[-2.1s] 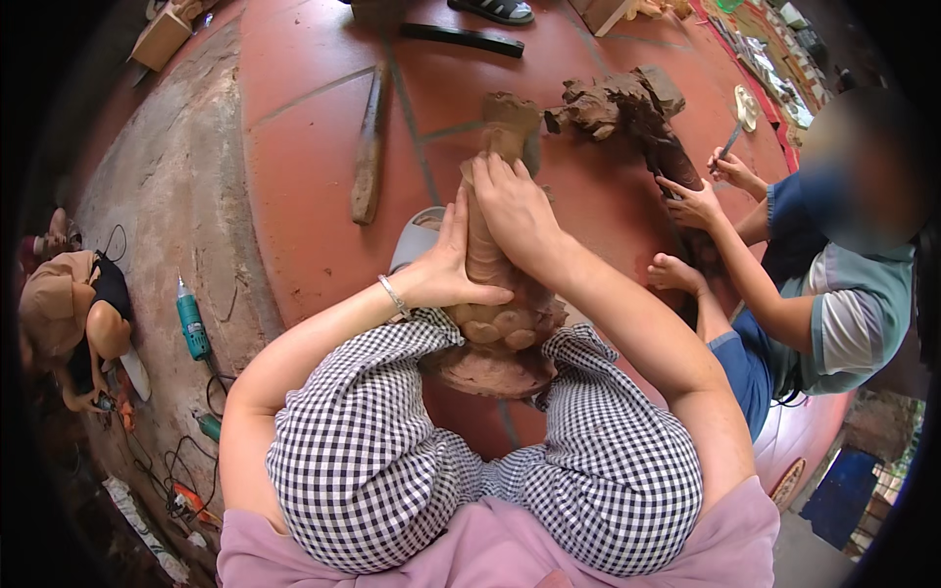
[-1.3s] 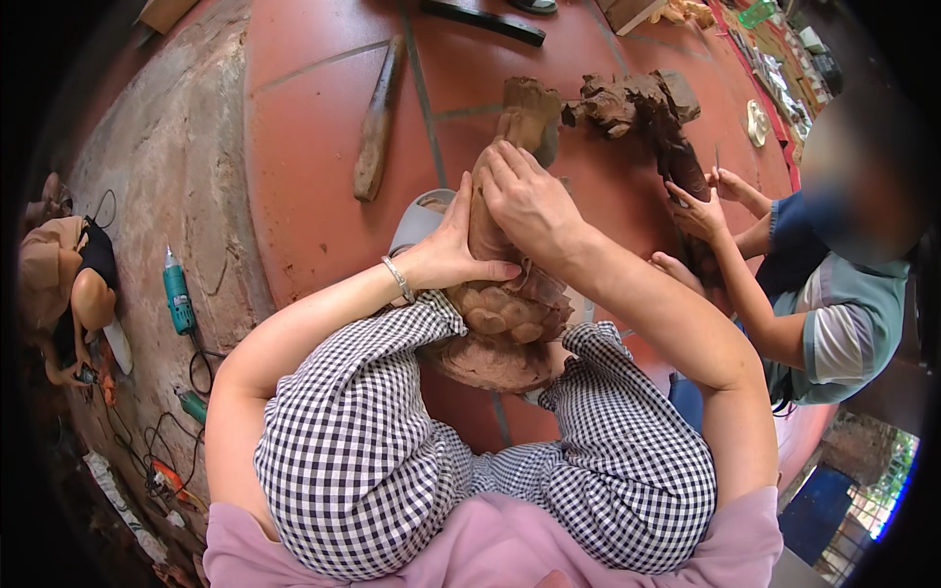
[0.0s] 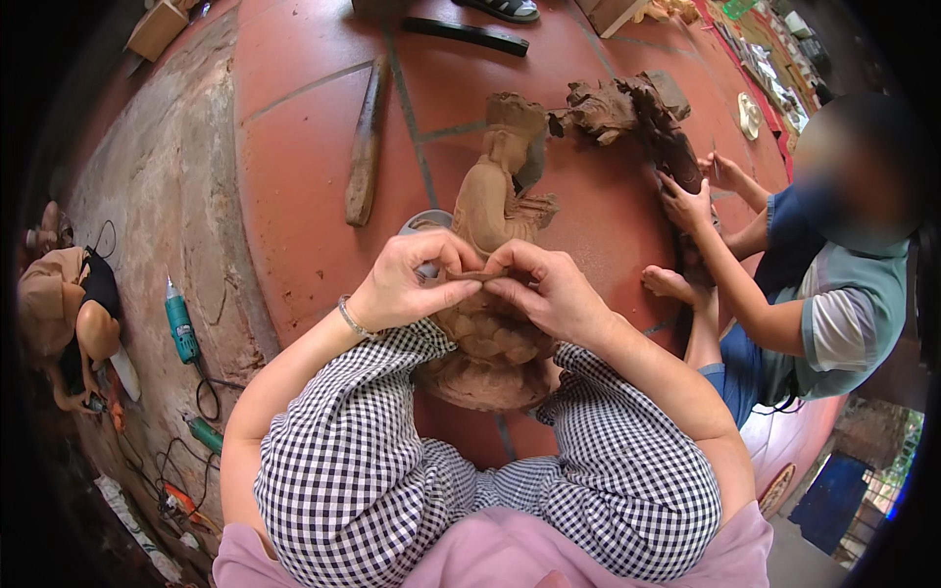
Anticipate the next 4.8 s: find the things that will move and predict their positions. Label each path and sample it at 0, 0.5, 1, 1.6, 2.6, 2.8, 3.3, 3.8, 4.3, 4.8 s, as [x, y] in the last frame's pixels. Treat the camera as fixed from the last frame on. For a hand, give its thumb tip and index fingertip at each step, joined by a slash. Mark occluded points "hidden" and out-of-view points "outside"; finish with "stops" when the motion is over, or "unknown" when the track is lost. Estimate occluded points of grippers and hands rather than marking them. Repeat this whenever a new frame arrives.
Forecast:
carved wooden Buddha statue: [493, 247] [493, 247] [513, 260] [509, 249] [506, 264] [514, 259] [498, 265] [499, 259] [506, 259] [506, 260]
small brown sandpaper piece: [473, 276] [473, 273] [541, 212] hidden hidden hidden [477, 156] [472, 218] [480, 221] [498, 225]
left hand: [473, 283]/[456, 271] [469, 264]/[481, 251] [514, 248]/[512, 235] [526, 215]/[517, 198] [522, 241]/[515, 230] [519, 200]/[514, 182] [464, 156]/[468, 144] [463, 242]/[486, 220] [469, 226]/[484, 210] [476, 225]/[495, 212]
right hand: [486, 289]/[491, 275] [495, 277]/[497, 265] [542, 263]/[538, 254] [533, 270]/[537, 255] [533, 273]/[536, 257] [532, 277]/[536, 260] [514, 289]/[525, 268] [510, 281]/[536, 243] [523, 278]/[541, 235] [527, 277]/[541, 234]

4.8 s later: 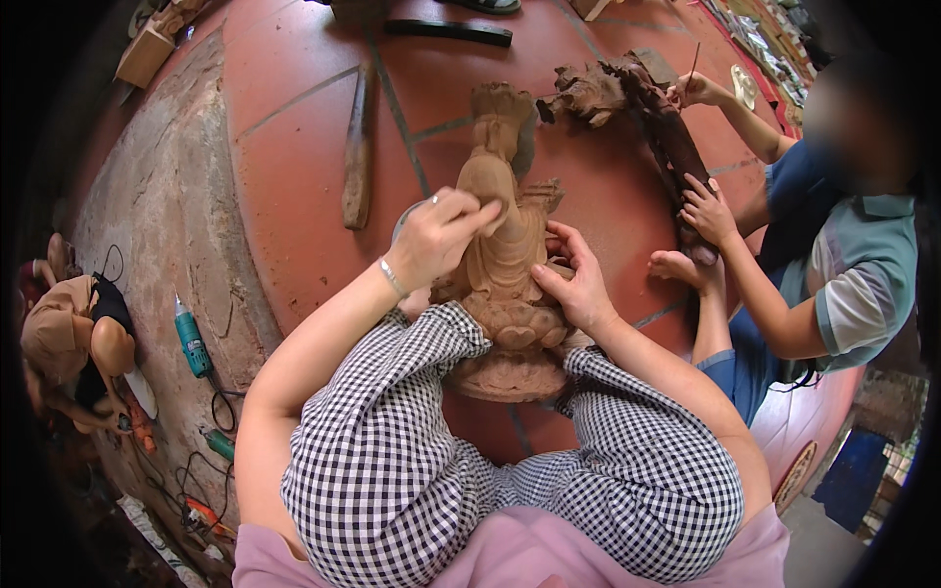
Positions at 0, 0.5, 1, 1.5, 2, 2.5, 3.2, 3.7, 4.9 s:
small brown sandpaper piece: [496, 218] hidden hidden hidden [530, 223] [560, 261] [572, 290] [552, 263] [585, 284]
left hand: [474, 220]/[491, 204] [482, 163]/[495, 150] [502, 213]/[522, 202] [515, 227]/[518, 221] [517, 211]/[534, 204] [523, 303]/[500, 170] [513, 315]/[502, 175] [513, 313]/[503, 173] [515, 325]/[516, 191]
right hand: [530, 268]/[542, 224] [527, 270]/[540, 223] [526, 272]/[538, 227] [527, 269]/[538, 229] [559, 216]/[535, 212] [575, 283]/[574, 261] [581, 312]/[576, 293] [562, 287]/[555, 274] [587, 308]/[576, 286]

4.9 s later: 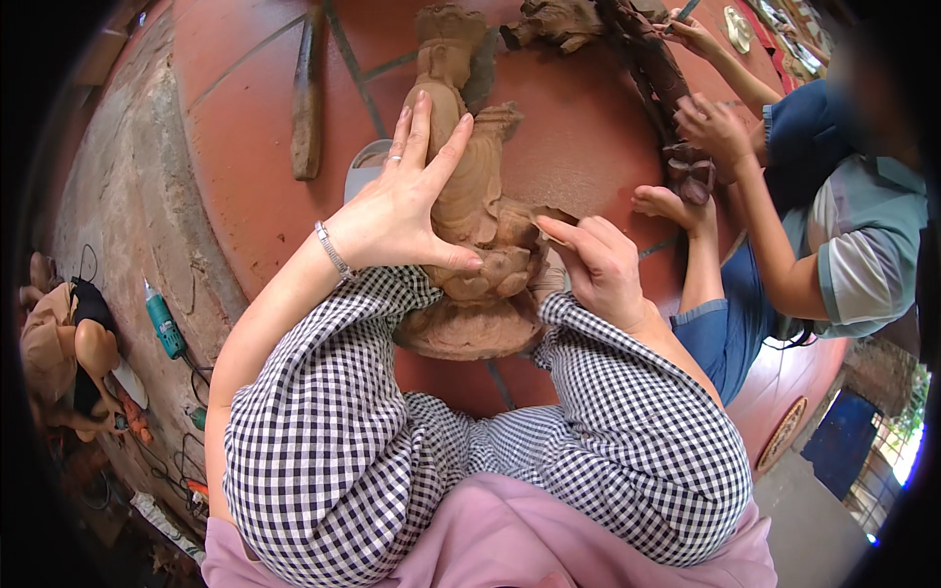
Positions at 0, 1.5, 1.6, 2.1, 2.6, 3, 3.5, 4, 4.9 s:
small brown sandpaper piece: [551, 220] [543, 212] [533, 214] [507, 204] [558, 229] [567, 225] [549, 212] [510, 196] [527, 202]
right hand: [554, 248]/[540, 223] [543, 236]/[538, 218] [535, 238]/[529, 222] [528, 235]/[511, 212] [558, 247]/[546, 229] [568, 246]/[562, 231] [537, 216]/[536, 210] [507, 206]/[518, 196] [519, 212]/[529, 198]

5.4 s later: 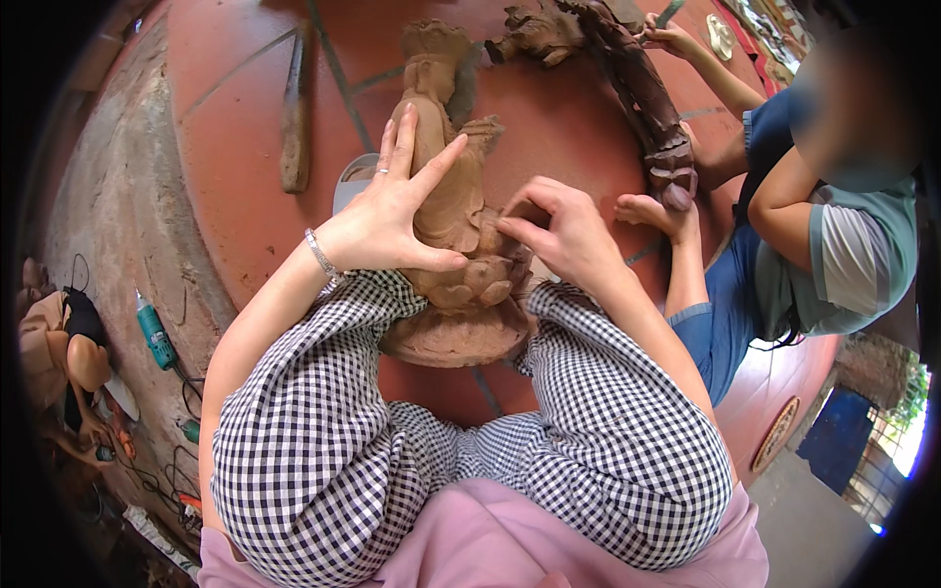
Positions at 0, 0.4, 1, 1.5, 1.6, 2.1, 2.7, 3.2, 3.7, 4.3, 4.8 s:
small brown sandpaper piece: [515, 215] [550, 203] [517, 213] [509, 216] [488, 214] [498, 215] [532, 226] [521, 225] [535, 239] [482, 228] [470, 241]
left hand: [450, 262]/[460, 137] [449, 263]/[457, 137] [453, 265]/[464, 139] [455, 265]/[467, 140] [454, 263]/[467, 138] [446, 261]/[460, 138] [461, 281]/[467, 152] unknown
right hand: [504, 228]/[512, 213] [539, 212]/[547, 206] [523, 229]/[521, 219] [512, 217]/[505, 211] [494, 212]/[490, 208] [506, 218]/[499, 215] [524, 251]/[519, 238] [519, 253]/[509, 235] [546, 284]/[522, 255] [491, 275]/[475, 242] [487, 280]/[480, 251]

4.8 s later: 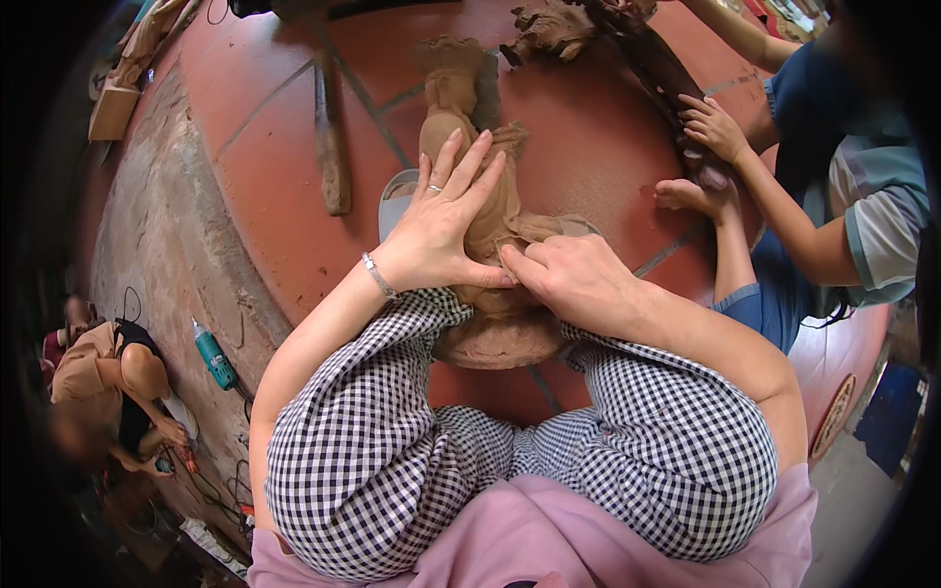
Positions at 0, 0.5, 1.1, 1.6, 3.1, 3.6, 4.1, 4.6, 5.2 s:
carved wooden Buddha statue: [482, 216] [483, 213] [483, 213] hidden [482, 212] [482, 211] [482, 211] [486, 200] [493, 195]
small brown sandpaper piece: [512, 245] [515, 238] [516, 240] [512, 240] [502, 239] [568, 241] [626, 248] [666, 240] [671, 242]
right hand: [532, 282]/[522, 255] [532, 272]/[513, 233] [537, 275]/[518, 239] [534, 266]/[517, 233] [518, 259]/[503, 243] [579, 261]/[574, 241] [636, 265]/[630, 242] [674, 259]/[665, 235] [677, 260]/[669, 240]

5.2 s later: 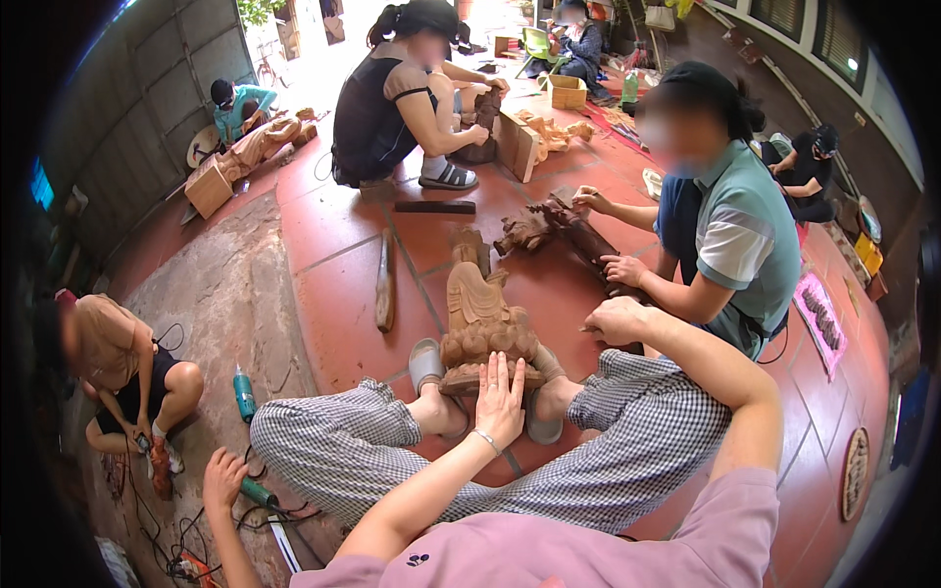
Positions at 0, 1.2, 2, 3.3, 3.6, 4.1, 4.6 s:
carved wooden Buddha statue: [481, 312] [448, 215] [478, 335] [486, 333] [481, 337] [480, 330] [480, 326]
small brown sandpaper piece: [591, 331] [530, 342] [530, 335] [538, 337] [533, 334] [515, 290] [465, 280]
left hand: [520, 408]/[520, 359] [458, 264]/[467, 281] [436, 343]/[444, 347] [450, 319]/[461, 343] [446, 326]/[454, 349] [468, 337]/[438, 325] [482, 340]/[457, 317]
right hand: [596, 340]/[591, 332] [545, 352]/[531, 339] [529, 343]/[536, 346] [535, 339]/[531, 339] [529, 335]/[526, 336] [513, 299]/[513, 291] [473, 293]/[465, 284]

